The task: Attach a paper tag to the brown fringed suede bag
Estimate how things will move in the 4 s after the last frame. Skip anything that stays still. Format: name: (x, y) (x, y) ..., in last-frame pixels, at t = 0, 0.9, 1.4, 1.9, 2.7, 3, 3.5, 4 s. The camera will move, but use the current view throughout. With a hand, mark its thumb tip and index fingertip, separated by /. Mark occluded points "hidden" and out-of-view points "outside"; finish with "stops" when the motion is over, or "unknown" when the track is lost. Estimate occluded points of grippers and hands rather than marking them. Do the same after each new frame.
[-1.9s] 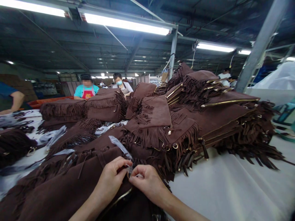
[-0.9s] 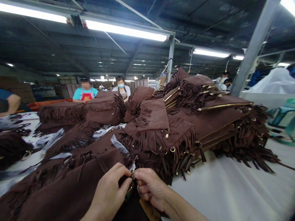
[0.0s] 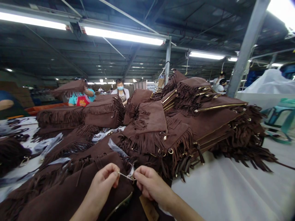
brown paper tag with string: (149, 209) (142, 193) (143, 192) (143, 193) (144, 193) (144, 194) (148, 189) (134, 171)
left hand: (120, 171)/(117, 178) (133, 173)/(135, 180) (131, 175)/(131, 181) (130, 176)/(128, 183) (126, 174)/(124, 176) (124, 172)/(120, 175) (127, 174)/(121, 181) (118, 172)/(125, 168)
right hand: (132, 173)/(136, 178) (132, 168)/(134, 173) (134, 168)/(136, 175) (132, 173)/(135, 179) (133, 174)/(136, 181) (141, 187)/(137, 190) (143, 181)/(138, 180) (135, 174)/(139, 186)

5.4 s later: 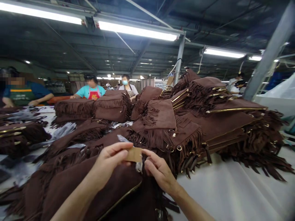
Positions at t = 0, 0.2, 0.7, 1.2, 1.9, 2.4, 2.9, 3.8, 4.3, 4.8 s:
brown paper tag with string: (134, 155) (142, 164) outside outside (138, 203) (139, 207) (136, 211) (129, 220) hidden hidden
brown fringed suede bag: (94, 187) (98, 195) (89, 203) (87, 196) (86, 184) (85, 185) (83, 184) (81, 189) (94, 191) (97, 192)
left hand: (130, 153)/(132, 143) (133, 166)/(138, 140) outside outside (118, 173)/(125, 172) (114, 175)/(123, 181) (113, 182)/(127, 174) (111, 183)/(112, 186) outside unknown
right hand: (147, 160)/(141, 151) (146, 160)/(140, 155) (134, 191)/(131, 187) (127, 199)/(124, 206) (131, 182)/(135, 192) (136, 187)/(138, 195) (135, 191)/(138, 201) (117, 183)/(113, 185) (118, 191)/(118, 199) (117, 192)/(119, 199)

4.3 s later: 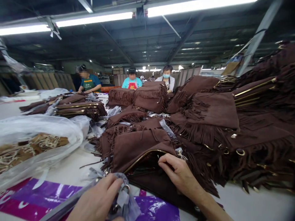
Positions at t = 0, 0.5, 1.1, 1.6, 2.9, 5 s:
plastic-wrapped strap with gold clasps: (118, 198) (115, 194) (113, 191) (114, 203) (149, 186) hidden
right hand: (161, 163)/(160, 168) (159, 163)/(160, 169) (159, 163)/(160, 169) (160, 165)/(159, 170) (159, 168)/(157, 173) (167, 158)/(168, 162)

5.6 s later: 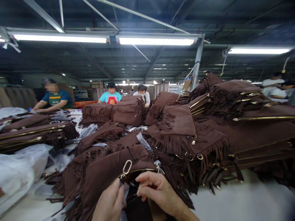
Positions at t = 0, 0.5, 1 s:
plastic-wrapped strap with gold clasps: (124, 193) (131, 191) (130, 191)
left hand: (123, 184)/(126, 195) (128, 190)/(133, 191) (127, 189)/(132, 179)
right hand: (138, 192)/(136, 187) (140, 190)/(138, 192) (143, 188)/(141, 190)

